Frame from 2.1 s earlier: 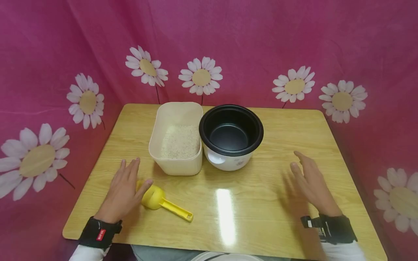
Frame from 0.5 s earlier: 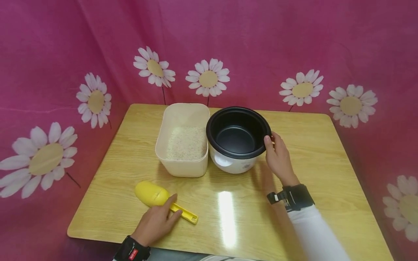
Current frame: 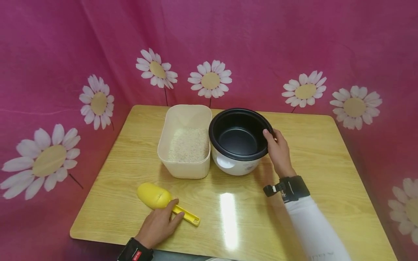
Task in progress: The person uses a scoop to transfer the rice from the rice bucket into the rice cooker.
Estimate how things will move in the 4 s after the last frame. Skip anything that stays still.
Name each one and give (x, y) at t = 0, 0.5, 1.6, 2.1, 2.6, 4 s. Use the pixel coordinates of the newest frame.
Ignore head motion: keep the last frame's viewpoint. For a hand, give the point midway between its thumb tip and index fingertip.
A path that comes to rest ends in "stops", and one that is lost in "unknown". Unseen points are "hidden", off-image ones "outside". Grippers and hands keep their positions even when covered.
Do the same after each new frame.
yellow plastic scoop: (163, 201) (163, 200) (161, 194) (143, 182) (133, 156) (160, 129)
left hand: (186, 204) (186, 206) (174, 206) (152, 197) (140, 170) (157, 144)

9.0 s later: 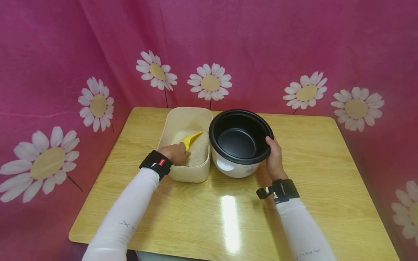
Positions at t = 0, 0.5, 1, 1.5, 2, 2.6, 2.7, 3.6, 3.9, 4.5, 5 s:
yellow plastic scoop: (187, 142) (187, 142) (187, 142) (189, 144) (193, 141) (193, 140) (193, 140) (186, 132) (185, 131) (181, 130) (190, 127)
left hand: (189, 155) (189, 152) (190, 154) (190, 154) (192, 151) (192, 148) (192, 147) (187, 140) (185, 139) (182, 137) (189, 137)

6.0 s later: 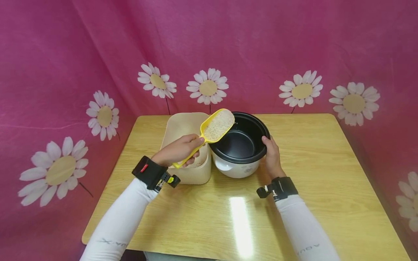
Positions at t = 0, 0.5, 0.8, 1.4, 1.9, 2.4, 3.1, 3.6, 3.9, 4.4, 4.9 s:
yellow plastic scoop: (211, 133) (212, 132) (212, 132) (214, 131) (216, 130) (212, 129) (216, 126) (202, 120) (187, 121) (181, 135) (182, 142)
left hand: (207, 145) (207, 145) (209, 144) (212, 141) (214, 140) (211, 139) (211, 139) (200, 133) (186, 133) (180, 144) (180, 150)

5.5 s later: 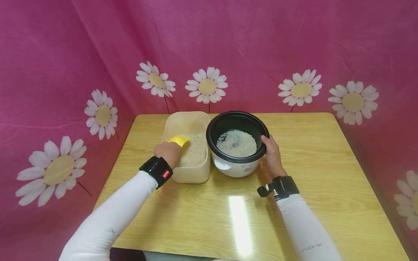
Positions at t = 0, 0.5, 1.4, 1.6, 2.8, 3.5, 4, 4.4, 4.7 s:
yellow plastic scoop: (176, 143) (179, 145) (180, 149) (181, 151) (183, 156) (189, 155) (191, 152) stops
left hand: (179, 153) (179, 154) (177, 158) (178, 158) (184, 158) (189, 158) stops

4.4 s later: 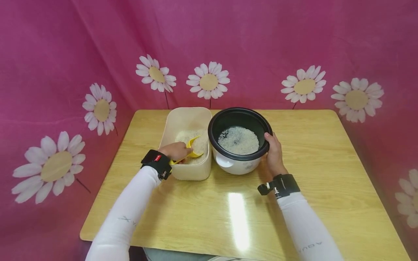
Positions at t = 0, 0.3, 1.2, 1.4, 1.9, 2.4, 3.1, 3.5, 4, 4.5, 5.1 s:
yellow plastic scoop: (191, 149) (192, 148) (192, 147) (192, 147) (192, 144) (193, 140) (193, 139) (191, 137) (188, 134) (186, 131) (184, 128)
left hand: (192, 155) (192, 155) (191, 154) (191, 153) (191, 151) (190, 149) (191, 147) (189, 146) (185, 144) stops

